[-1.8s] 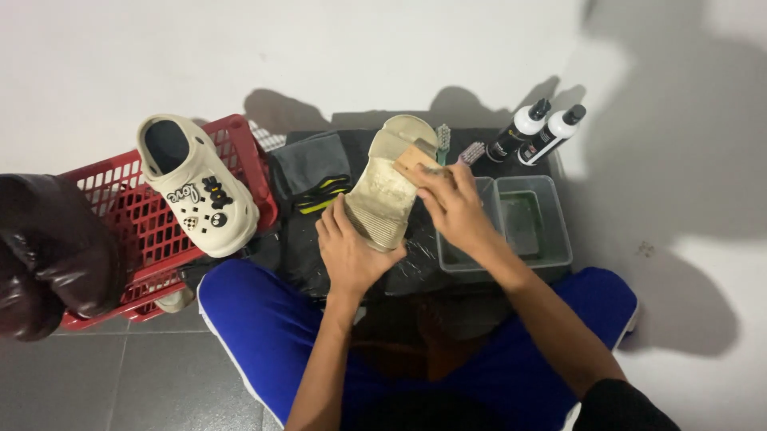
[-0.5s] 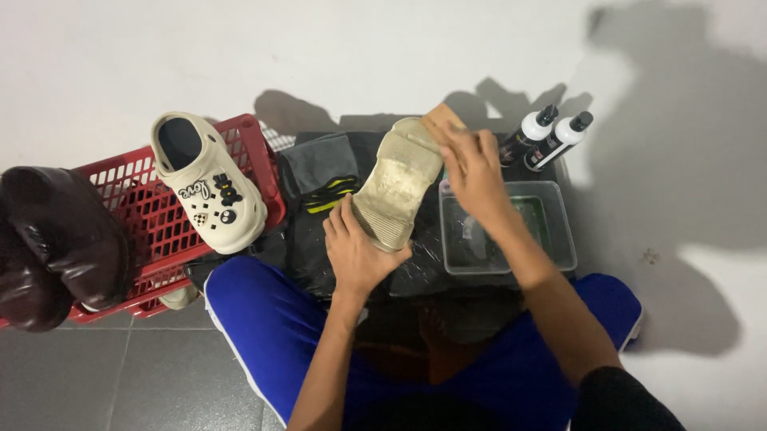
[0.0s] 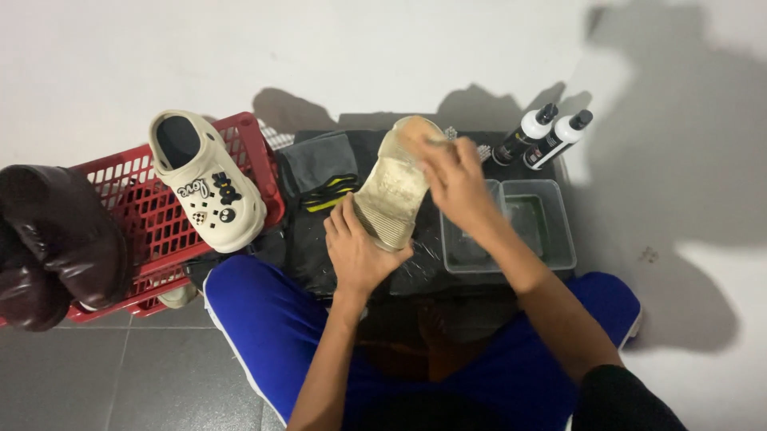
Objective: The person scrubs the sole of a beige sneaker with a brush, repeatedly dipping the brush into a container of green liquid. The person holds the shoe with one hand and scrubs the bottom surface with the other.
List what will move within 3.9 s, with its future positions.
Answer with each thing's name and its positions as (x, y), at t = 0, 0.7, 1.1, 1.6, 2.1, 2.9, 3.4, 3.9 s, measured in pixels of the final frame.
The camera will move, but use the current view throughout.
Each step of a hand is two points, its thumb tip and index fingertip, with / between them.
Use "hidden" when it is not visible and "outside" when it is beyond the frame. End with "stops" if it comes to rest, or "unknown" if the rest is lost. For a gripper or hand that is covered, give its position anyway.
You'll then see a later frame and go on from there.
wooden scrub brush: (425, 145) (392, 192) (389, 203) (403, 204) (427, 195) stops
left hand: (411, 243)/(351, 193) (412, 241)/(353, 192) (416, 247)/(355, 194) (416, 247)/(356, 191) (410, 242)/(351, 191) (406, 241)/(346, 192) (412, 257)/(345, 192) (402, 254)/(333, 210)
right hand: (422, 162)/(419, 146) (389, 210)/(387, 196) (391, 220)/(383, 203) (403, 221)/(395, 204) (428, 214)/(421, 196) (430, 216)/(422, 197) (422, 225)/(418, 202) (425, 212)/(425, 186)

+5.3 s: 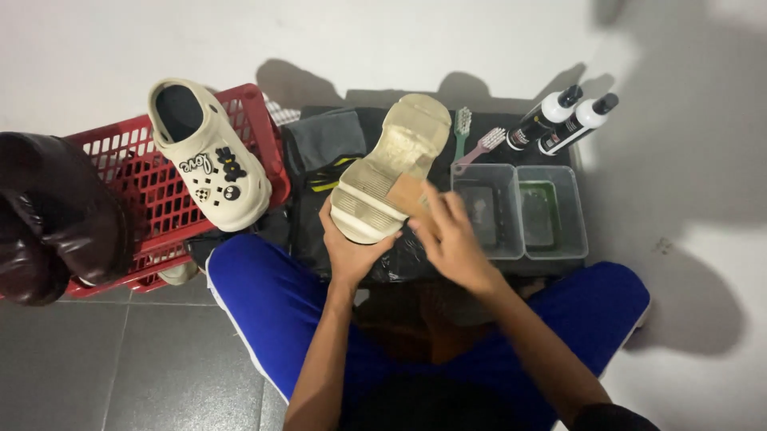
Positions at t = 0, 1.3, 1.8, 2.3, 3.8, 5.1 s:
beige clog with ridged sole: (391, 169) (398, 169) (406, 165) (409, 163) (399, 170) (400, 174)
wooden scrub brush: (415, 200) (553, 187) (567, 191) (443, 209) (435, 197) (417, 180)
left hand: (401, 235)/(336, 192) (411, 235)/(345, 198) (421, 230)/(355, 192) (415, 233)/(351, 187) (406, 238)/(343, 189) (411, 241)/(349, 189)
right hand: (412, 224)/(422, 183) (541, 188)/(567, 180) (554, 191)/(583, 186) (447, 236)/(448, 188) (436, 220)/(437, 180) (413, 200)/(416, 167)

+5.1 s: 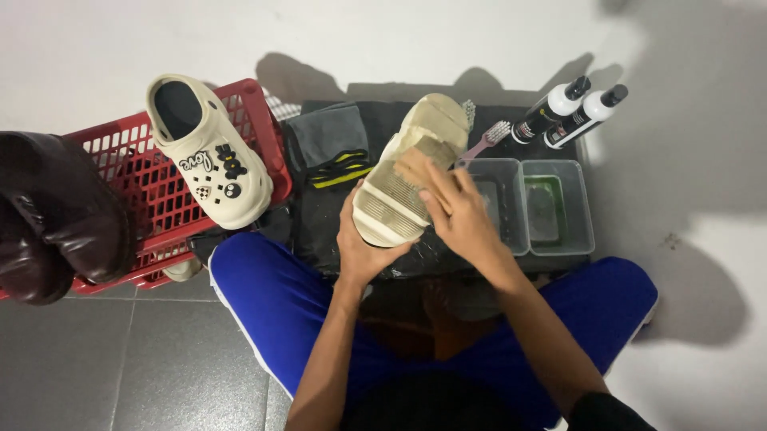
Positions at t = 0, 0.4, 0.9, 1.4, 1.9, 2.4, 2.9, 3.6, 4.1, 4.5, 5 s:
wooden scrub brush: (427, 176) (413, 180) (405, 174) (409, 182) (418, 173) (404, 194) (430, 177) (436, 189) (444, 178) (444, 164) (453, 133)
right hand: (423, 197)/(426, 163) (413, 201)/(409, 168) (406, 194)/(402, 165) (406, 206)/(403, 172) (412, 191)/(410, 159) (402, 222)/(400, 190) (422, 195)/(425, 164) (430, 211)/(434, 178) (442, 191)/(440, 162) (440, 183)/(438, 156) (448, 153)/(445, 129)

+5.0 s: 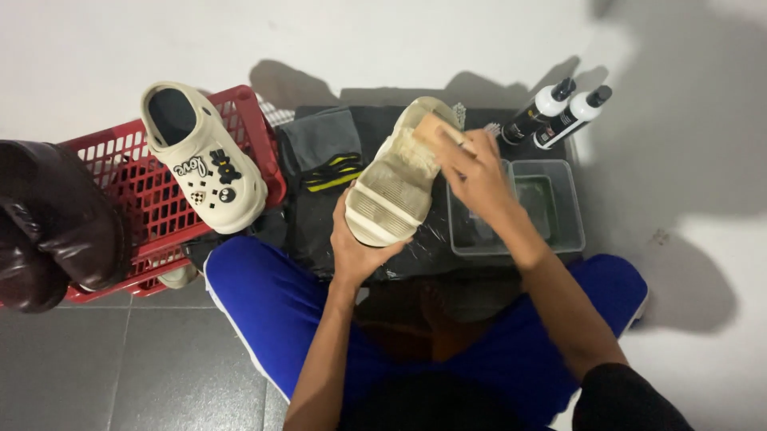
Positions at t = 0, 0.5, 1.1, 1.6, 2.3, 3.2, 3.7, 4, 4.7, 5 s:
wooden scrub brush: (443, 139) (421, 157) (420, 152) (429, 148) (439, 163) (443, 175) (437, 179) (430, 179) (413, 170) (408, 175)
right hand: (439, 157)/(436, 134) (418, 177)/(417, 160) (419, 176)/(410, 153) (428, 169)/(424, 149) (438, 181)/(435, 161) (444, 188)/(438, 160) (436, 193)/(430, 168) (429, 193)/(420, 166) (416, 186)/(408, 163) (412, 194)/(399, 168)

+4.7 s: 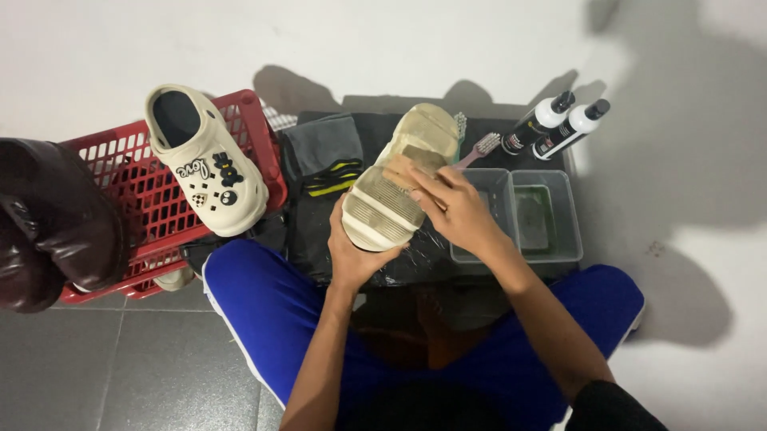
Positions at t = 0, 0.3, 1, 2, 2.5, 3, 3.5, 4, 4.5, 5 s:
wooden scrub brush: (415, 178) (410, 184) (404, 187) (561, 198) (508, 184) (418, 212) (408, 207) (420, 189) (410, 180) (382, 202)
right hand: (417, 195)/(410, 171) (414, 202)/(401, 176) (407, 203)/(395, 177) (551, 196)/(565, 189) (504, 204)/(510, 172) (419, 234)/(412, 207) (405, 232)/(398, 201) (417, 210)/(415, 181) (408, 201)/(402, 175) (381, 224)/(370, 199)

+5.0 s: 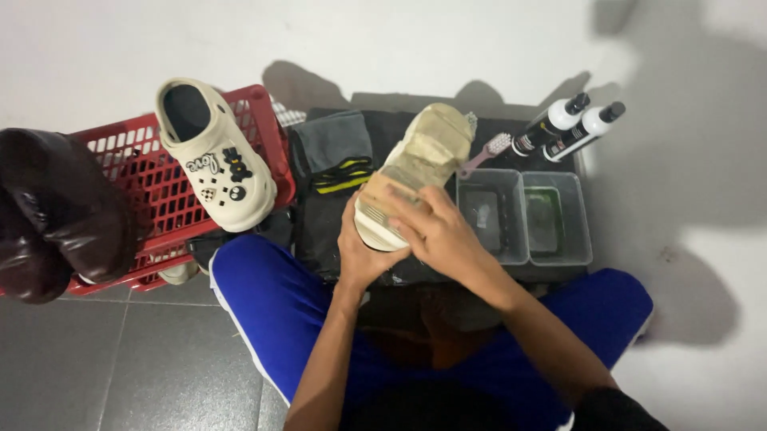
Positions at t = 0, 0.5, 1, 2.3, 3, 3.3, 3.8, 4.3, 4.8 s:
wooden scrub brush: (394, 200) (407, 178) (408, 175) (422, 170) (408, 192) (411, 196) (431, 185) (428, 194) (416, 204)
right hand: (393, 222)/(382, 196) (404, 198)/(397, 175) (409, 187)/(401, 169) (409, 189)/(411, 167) (402, 218)/(398, 194) (402, 222)/(398, 197) (423, 200)/(423, 178) (426, 208)/(423, 186) (406, 224)/(404, 202)

